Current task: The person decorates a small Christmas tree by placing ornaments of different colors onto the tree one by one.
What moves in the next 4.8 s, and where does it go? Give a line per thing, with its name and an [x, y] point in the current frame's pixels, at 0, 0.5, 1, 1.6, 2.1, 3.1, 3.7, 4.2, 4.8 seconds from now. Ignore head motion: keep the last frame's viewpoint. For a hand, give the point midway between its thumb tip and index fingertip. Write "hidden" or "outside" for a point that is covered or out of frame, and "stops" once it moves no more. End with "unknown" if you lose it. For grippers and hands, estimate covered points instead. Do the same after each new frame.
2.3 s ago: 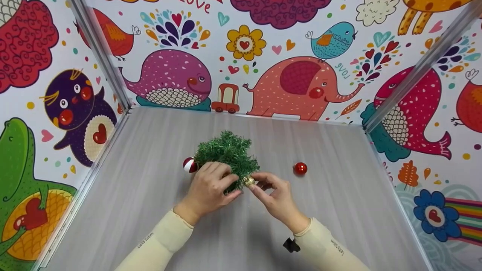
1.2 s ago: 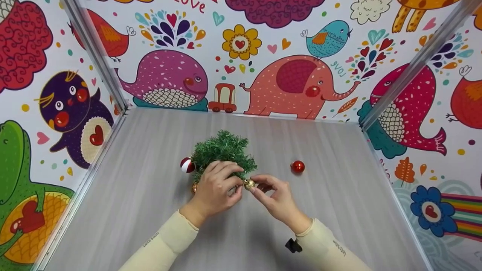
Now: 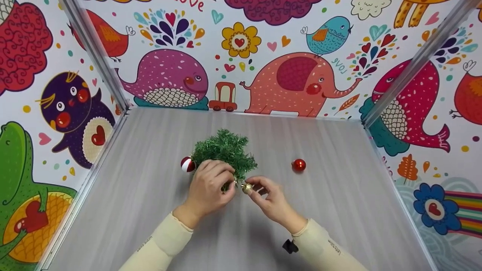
small gold ornament: [247, 188] [239, 191] [238, 192] [238, 196] [239, 190] stops

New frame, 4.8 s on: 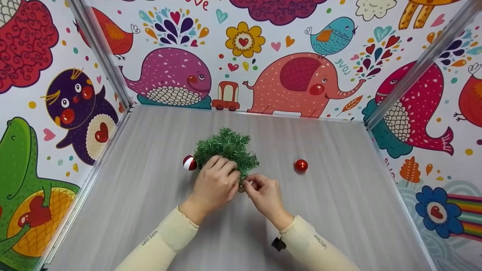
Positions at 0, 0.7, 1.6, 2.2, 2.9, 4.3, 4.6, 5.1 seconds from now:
small gold ornament: [241, 188] [240, 189] [240, 189] [240, 189] [226, 193] hidden hidden hidden
left hand: [236, 179] [238, 179] [238, 179] [234, 180] [223, 184] [213, 186] stops
right hand: [244, 186] [266, 186] [304, 170] [303, 169] [303, 170] [303, 170] [302, 170] [296, 170]

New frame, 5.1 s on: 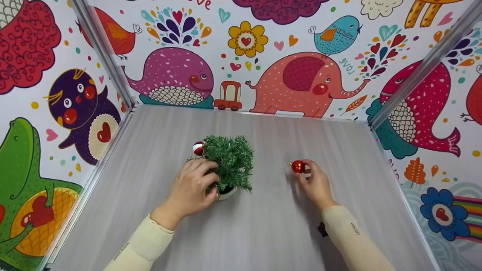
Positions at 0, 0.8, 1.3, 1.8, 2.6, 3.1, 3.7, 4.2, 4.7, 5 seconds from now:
shiny red ball ornament: [298, 166] [275, 173] [265, 181] [256, 189] [249, 192] [251, 192] [252, 193] [250, 201] [245, 199] [242, 199]
left hand: [214, 187] [214, 187] [215, 188] [216, 187] [229, 194] [236, 194] [239, 195] [234, 192] stops
right hand: [299, 171] [276, 179] [267, 186] [259, 194] [252, 196] [253, 197] [255, 198] [253, 204] [252, 202] [248, 199]

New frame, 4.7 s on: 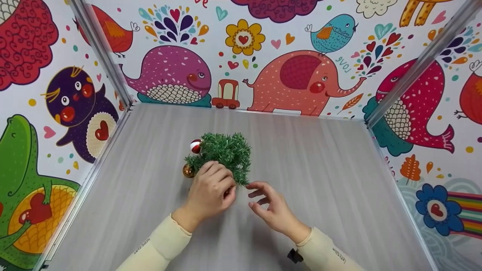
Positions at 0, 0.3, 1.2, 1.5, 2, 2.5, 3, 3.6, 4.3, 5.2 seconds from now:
left hand: [232, 188] [230, 188] [229, 185] [230, 183] [231, 179] [232, 178] [230, 180] stops
right hand: [249, 198] [246, 195] [240, 189] [240, 184] stops

